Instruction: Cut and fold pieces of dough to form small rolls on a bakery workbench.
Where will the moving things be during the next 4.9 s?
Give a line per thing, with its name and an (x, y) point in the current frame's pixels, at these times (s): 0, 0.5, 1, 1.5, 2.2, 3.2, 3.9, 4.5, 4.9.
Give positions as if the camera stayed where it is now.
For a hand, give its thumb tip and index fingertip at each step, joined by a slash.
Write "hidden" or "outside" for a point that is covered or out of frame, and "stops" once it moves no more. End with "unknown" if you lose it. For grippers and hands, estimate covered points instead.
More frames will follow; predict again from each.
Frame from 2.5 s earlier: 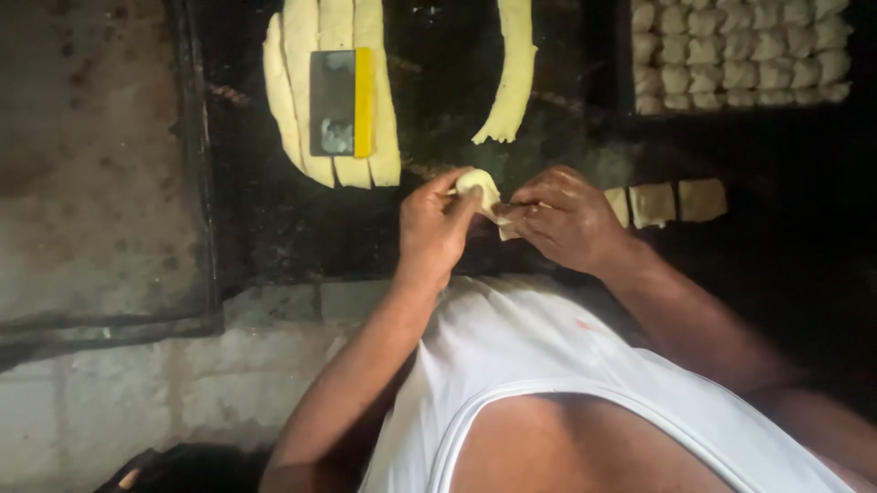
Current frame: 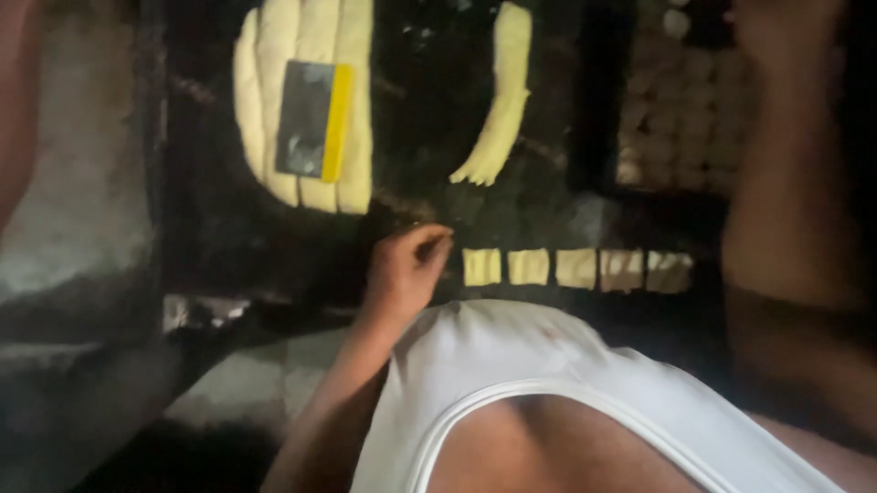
small dough piece: (481, 266) (443, 319) (332, 295) (334, 297) (401, 314) (415, 294) (365, 298) (340, 289) (334, 290)
tiny dough scrap: (447, 253) (447, 253) (406, 275) hidden hidden hidden hidden hidden hidden
left hand: (443, 245)/(442, 235) (441, 312)/(438, 294) (357, 271)/(336, 258) (375, 269)/(365, 253) (442, 289)/(433, 277) (436, 289)/(417, 268) (419, 257)/(423, 239) (373, 260)/(378, 241) (378, 257)/(381, 234)
right hand: outside (471, 218)/(467, 207) (419, 264)/(412, 255) (469, 211)/(469, 204) (438, 268)/(432, 251) (460, 241)/(461, 233) (434, 274)/(430, 267) (482, 207)/(478, 200) (465, 246)/(455, 240)

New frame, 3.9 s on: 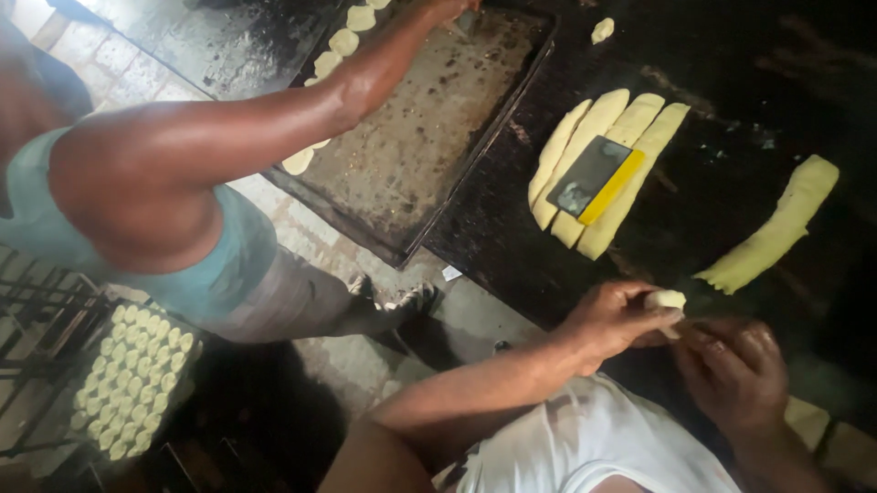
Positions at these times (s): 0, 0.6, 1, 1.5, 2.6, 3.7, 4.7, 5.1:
small dough piece: (666, 307) (627, 292) (632, 288) (649, 295) (618, 298) (688, 348) outside outside
left hand: (675, 316)/(680, 307) (631, 295)/(638, 285) (638, 296)/(646, 281) (649, 301)/(655, 301) (627, 300)/(634, 286) (676, 348)/(660, 282) (648, 301)/(652, 279) (635, 293)/(642, 277)
right hand: (681, 338)/(689, 328) (754, 314)/(754, 306) (707, 338)/(700, 327) (656, 344)/(658, 323) (683, 336)/(679, 322) (712, 352)/(720, 322) outside outside

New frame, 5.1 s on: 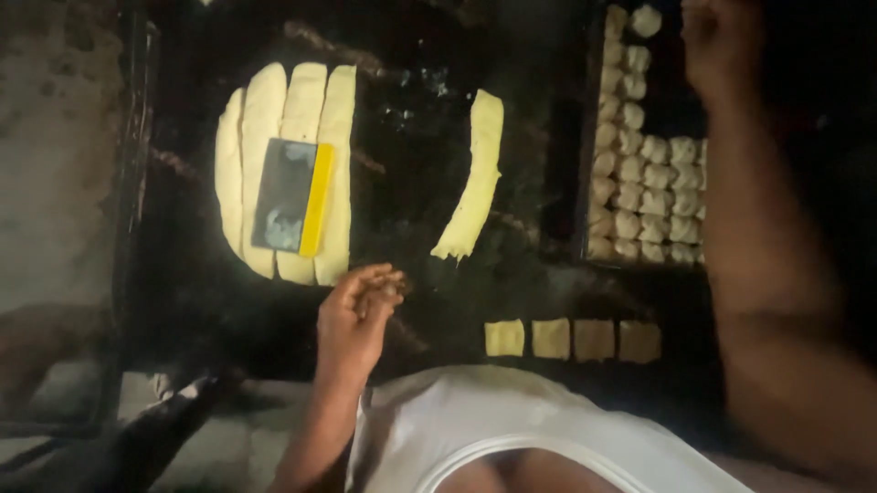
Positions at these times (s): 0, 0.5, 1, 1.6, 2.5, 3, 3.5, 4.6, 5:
small dough piece: (645, 21) (637, 37) (633, 39) hidden hidden hidden hidden hidden hidden
small dough piece: (504, 338) (504, 338) (504, 338) (504, 338) (411, 321) (362, 324) (402, 329) (430, 321) (420, 319)
left hand: (392, 293)/(390, 271) (400, 294)/(397, 274) (396, 291)/(398, 276) (399, 293)/(401, 281) (414, 333)/(411, 323) (366, 331)/(363, 316) (404, 352)/(395, 336) (430, 352)/(413, 324) (414, 329)/(422, 304)
right hand: (687, 24)/(681, 17) (643, 50)/(659, 24) (634, 38)/(640, 30) (577, 193)/(563, 190) (435, 249)/(436, 229) (431, 355)/(428, 349) (415, 324)/(404, 305) (433, 315)/(432, 301) (440, 357)/(434, 343)

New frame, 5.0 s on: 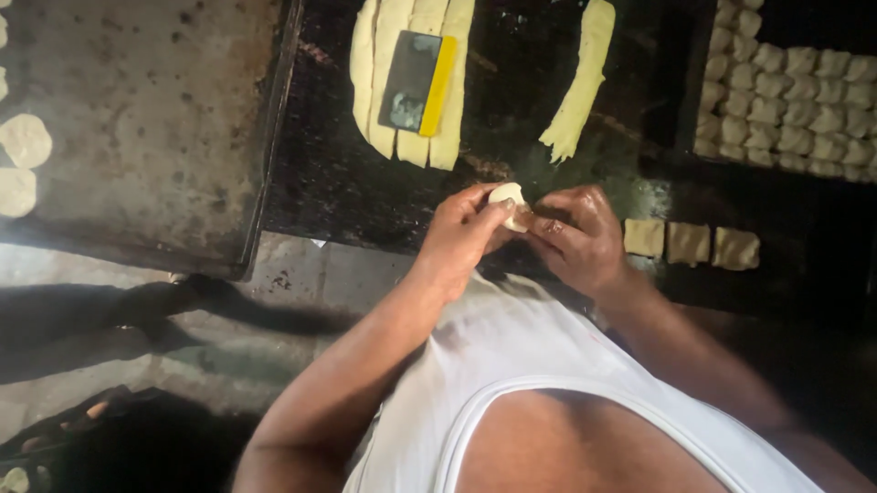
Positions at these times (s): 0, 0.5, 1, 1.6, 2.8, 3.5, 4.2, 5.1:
small dough piece: (510, 204) (534, 225) (548, 212) (815, 23) stops
small dough piece: (644, 237) (644, 237) (644, 237) (644, 237) (644, 237) (558, 241) (509, 214) (510, 207)
left hand: (505, 208)/(515, 190) (518, 222)/(495, 168) (491, 198)/(483, 166) (483, 181)/(481, 157) (490, 193)/(497, 177) (551, 244)/(554, 228) (499, 217)/(504, 200) (503, 218)/(497, 209)
right hand: (525, 238)/(526, 217) (540, 221)/(538, 193) (545, 228)/(546, 190) (868, 47)/(865, 25) (861, 105)/(842, 114) (583, 203)/(585, 192) (528, 223)/(522, 208) (519, 197)/(510, 162)

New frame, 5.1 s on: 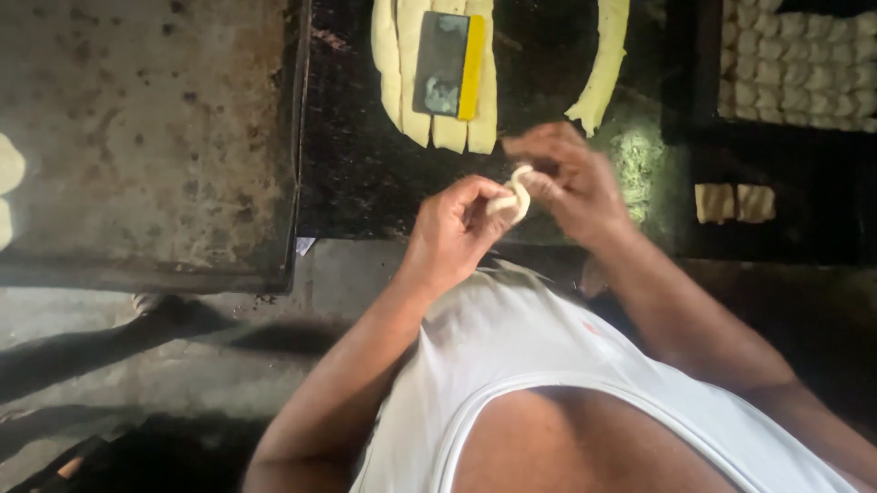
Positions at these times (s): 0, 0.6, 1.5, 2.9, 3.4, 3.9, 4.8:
small dough piece: (513, 196) (501, 194) (506, 183) (582, 170) (743, 28) (734, 43) hidden
small dough piece: (714, 203) (714, 203) (714, 203) (714, 203) (714, 203) (714, 203) (628, 208)
left hand: (507, 207)/(500, 198) (499, 202)/(510, 180) (504, 186)/(506, 160) (483, 191)/(475, 159) (487, 184)/(486, 160) (496, 184)/(496, 167) (519, 218)/(516, 199)
right hand: (520, 185)/(511, 150) (522, 232)/(526, 200) (546, 217)/(570, 154) (593, 177)/(601, 144) (790, 29)/(788, 19) (746, 34)/(750, 35) (621, 229)/(627, 223)

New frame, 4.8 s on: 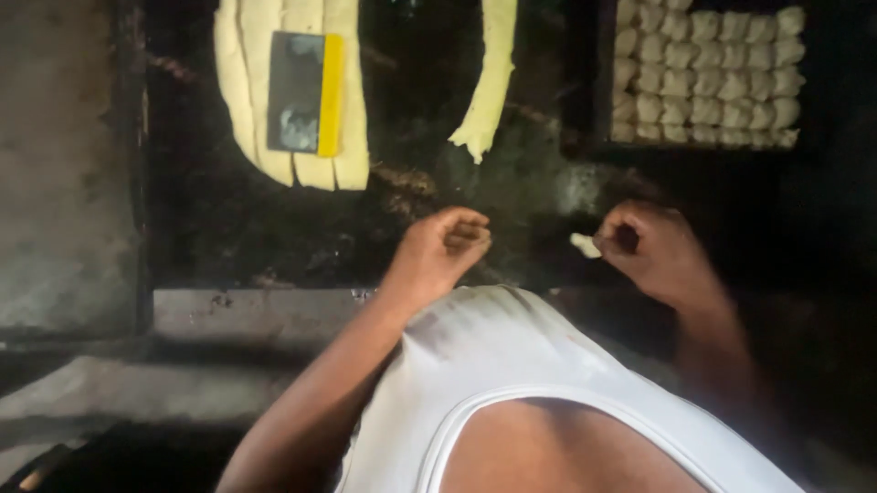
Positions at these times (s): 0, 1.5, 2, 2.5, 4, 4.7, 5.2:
small dough piece: (586, 244) (442, 200) (442, 211) (451, 163) (499, 172) outside outside
left hand: (483, 244)/(480, 222) (455, 203)/(453, 186) (440, 207)/(438, 189) (454, 205)/(423, 165) (437, 170)/(434, 136) (424, 151)/(421, 132) (421, 158)/(421, 143)

